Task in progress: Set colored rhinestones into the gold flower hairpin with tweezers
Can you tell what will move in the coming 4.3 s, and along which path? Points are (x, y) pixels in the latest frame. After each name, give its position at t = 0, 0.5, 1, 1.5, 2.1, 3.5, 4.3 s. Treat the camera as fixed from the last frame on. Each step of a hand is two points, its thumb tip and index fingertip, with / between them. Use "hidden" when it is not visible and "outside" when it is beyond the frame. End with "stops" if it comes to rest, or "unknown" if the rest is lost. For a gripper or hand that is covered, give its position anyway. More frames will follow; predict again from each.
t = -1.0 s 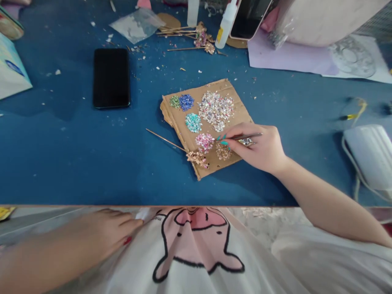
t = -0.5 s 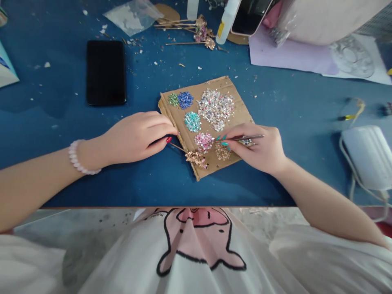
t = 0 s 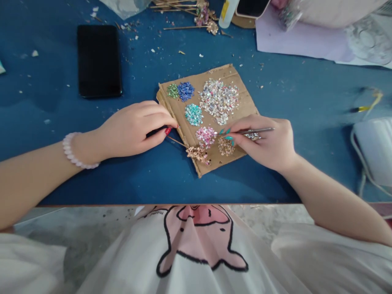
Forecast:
metal tweezers: (247, 131) (250, 133) (243, 153) (248, 133) (247, 136) (245, 151) (245, 152)
left hand: (166, 130)/(178, 129) (166, 133)/(176, 128) (169, 144)/(173, 145) (169, 144)/(173, 146) (170, 145)/(174, 145) (165, 144)/(173, 145) (167, 145)/(172, 147)
right hand: (225, 132)/(223, 138) (227, 133)/(226, 140) (222, 151)/(225, 158) (225, 133)/(226, 139) (224, 135)/(224, 139) (225, 150)/(229, 156) (224, 152)/(226, 158)

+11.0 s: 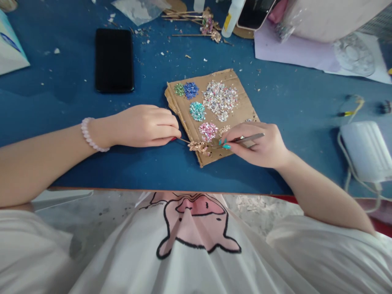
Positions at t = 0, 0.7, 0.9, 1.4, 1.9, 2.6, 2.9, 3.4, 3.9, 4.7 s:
right hand: (225, 141)/(224, 146) (224, 143)/(226, 148) (223, 145)/(223, 149) (221, 146)/(222, 147) (222, 147)/(222, 146) stops

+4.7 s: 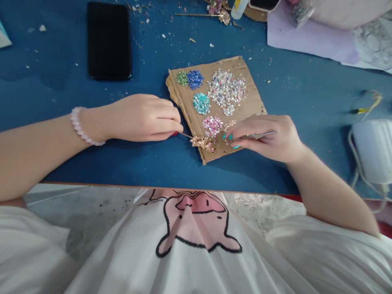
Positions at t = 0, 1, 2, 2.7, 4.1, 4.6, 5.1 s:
metal tweezers: (247, 137) (247, 139) (246, 140) (246, 141) (244, 143) (245, 145) (244, 149)
left hand: (175, 131)/(183, 138) (175, 131)/(177, 132) (175, 131)/(178, 133) (174, 133)/(177, 130) (167, 121)/(177, 131) (169, 123)/(177, 129) (173, 125)/(178, 127)
right hand: (228, 145)/(227, 143) (226, 146)/(226, 145) (224, 147)/(226, 147) (226, 147)/(227, 146) (224, 149)/(221, 147) (225, 150)/(221, 150) (226, 154)/(222, 154)

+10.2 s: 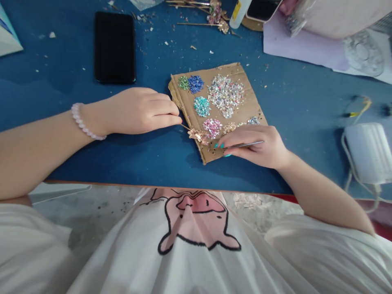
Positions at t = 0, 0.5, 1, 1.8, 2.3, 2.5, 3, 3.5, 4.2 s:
gold flower hairpin: (194, 134) (194, 135) (195, 136) (195, 140) (195, 140) (195, 140) (195, 140) (195, 140) (203, 109)
metal tweezers: (238, 145) (238, 146) (241, 146) (240, 148) (238, 148) (239, 148) (239, 148) (241, 147) (277, 114)
left hand: (173, 121)/(177, 122) (173, 121)/(177, 123) (174, 123)/(177, 128) (175, 126)/(178, 131) (177, 126)/(178, 129) (177, 127)/(177, 131) (177, 127)/(178, 130) (175, 125)/(177, 130) (170, 108)/(180, 110)
right hand: (220, 154)/(219, 151) (220, 154)/(220, 151) (222, 155)/(223, 152) (219, 157)/(217, 153) (218, 156)/(216, 153) (219, 157)/(216, 153) (219, 157)/(217, 154) (222, 155)/(219, 152) (273, 111)/(264, 114)

